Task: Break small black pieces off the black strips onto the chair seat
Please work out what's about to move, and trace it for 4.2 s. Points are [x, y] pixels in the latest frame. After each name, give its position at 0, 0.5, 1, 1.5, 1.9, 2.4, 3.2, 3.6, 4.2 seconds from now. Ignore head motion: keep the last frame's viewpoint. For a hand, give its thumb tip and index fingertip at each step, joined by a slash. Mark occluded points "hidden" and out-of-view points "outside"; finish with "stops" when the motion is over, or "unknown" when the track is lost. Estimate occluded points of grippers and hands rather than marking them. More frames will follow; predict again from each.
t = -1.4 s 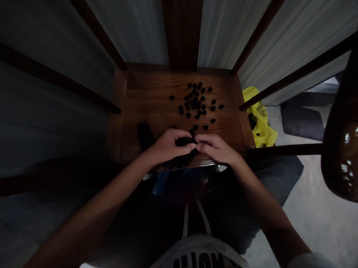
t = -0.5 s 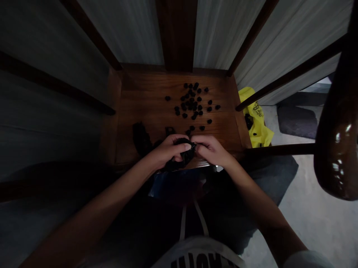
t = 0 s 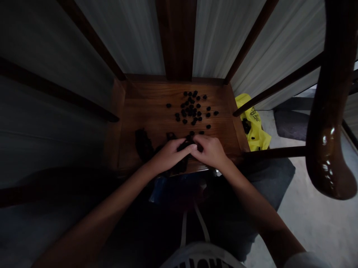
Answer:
left hand: [196, 145]/[194, 150] [192, 143]/[188, 155] [190, 146]/[186, 154] [190, 148]/[188, 155] [189, 142]/[184, 153] [193, 142]/[191, 138] [192, 151]/[187, 158] [191, 153]/[187, 158] [189, 149]/[191, 155]

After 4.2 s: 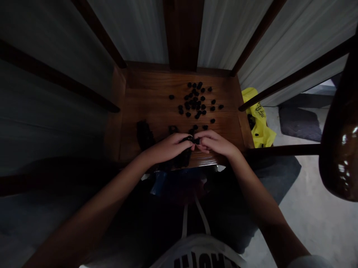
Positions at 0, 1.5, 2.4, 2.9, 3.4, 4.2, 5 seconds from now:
black plastic strip: [188, 144] [184, 153] [187, 144] stops
small black piece: [196, 141] [204, 143] [207, 117] stops
left hand: [193, 143]/[194, 149] [193, 140]/[181, 149] [190, 131]/[195, 131] [187, 132]/[189, 128] [193, 131]/[190, 132] [191, 133]/[192, 131] [194, 137]/[190, 146]
right hand: [200, 144]/[197, 149] [201, 141]/[208, 149] [206, 116]/[210, 117] [193, 135]/[191, 135] [193, 136]/[195, 136] [193, 140]/[196, 139] [191, 140]/[194, 140]

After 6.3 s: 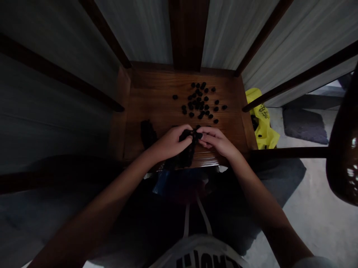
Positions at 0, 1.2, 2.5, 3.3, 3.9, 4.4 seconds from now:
black plastic strip: [189, 141] [187, 159] [186, 154] [185, 150] [191, 149] [196, 182]
bunch of black strips: [148, 134] [148, 134] [162, 122] [181, 148] [188, 146] [193, 177]
small black piece: [199, 136] [202, 147] [196, 133] hidden hidden hidden
left hand: [192, 136]/[195, 137] [196, 150]/[186, 155] [173, 133]/[164, 113] [181, 149]/[186, 143] [188, 141]/[187, 132] [200, 181]/[199, 168]
right hand: [199, 137]/[197, 138] [205, 149]/[201, 152] [204, 134]/[196, 129] [183, 155]/[178, 141] [193, 137]/[187, 134] [195, 183]/[190, 177]

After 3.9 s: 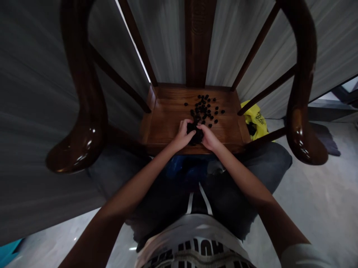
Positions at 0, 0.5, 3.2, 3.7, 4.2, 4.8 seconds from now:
black plastic strip: [195, 134] [198, 155] hidden hidden hidden hidden
bunch of black strips: [193, 132] [197, 154] hidden hidden hidden hidden
left hand: [194, 131]/[193, 124] [202, 160]/[201, 150] unknown
right hand: [197, 127]/[193, 127] [198, 157]/[194, 155] [197, 168]/[198, 168] [194, 160]/[195, 160] [195, 172]/[195, 171] [205, 132]/[213, 118]

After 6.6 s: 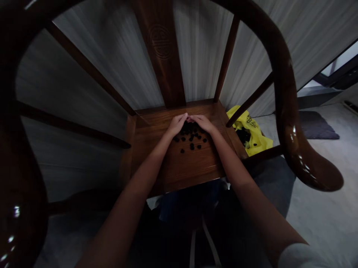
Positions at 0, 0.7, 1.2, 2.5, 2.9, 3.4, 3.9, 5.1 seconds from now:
pile of small black pieces: [191, 132] [191, 139] [187, 143] [187, 153] [184, 154] [184, 153] [180, 151] [168, 159]
left hand: [187, 114]/[191, 119] [185, 124]/[191, 125] [186, 129]/[191, 133] [190, 155]/[188, 149] [187, 154]/[183, 154] [185, 148]/[183, 154] [175, 138]/[177, 150] [161, 138]/[166, 149]
right hand: [190, 116]/[188, 122] [192, 125]/[189, 132] [188, 140]/[185, 137] [185, 160]/[185, 148] [187, 158]/[186, 151] [184, 155]/[186, 150] [185, 153]/[188, 151] [168, 165]/[170, 159]

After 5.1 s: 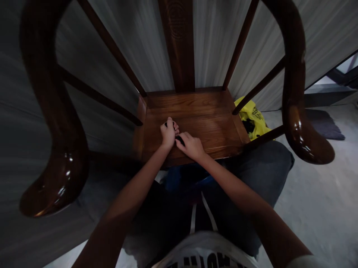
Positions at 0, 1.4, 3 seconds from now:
pile of small black pieces: [177, 137] [235, 158] [255, 125]
left hand: [172, 116]/[175, 127] [230, 149]/[229, 158] unknown
right hand: [177, 141]/[178, 137] [248, 141]/[246, 146] [262, 118]/[258, 119]

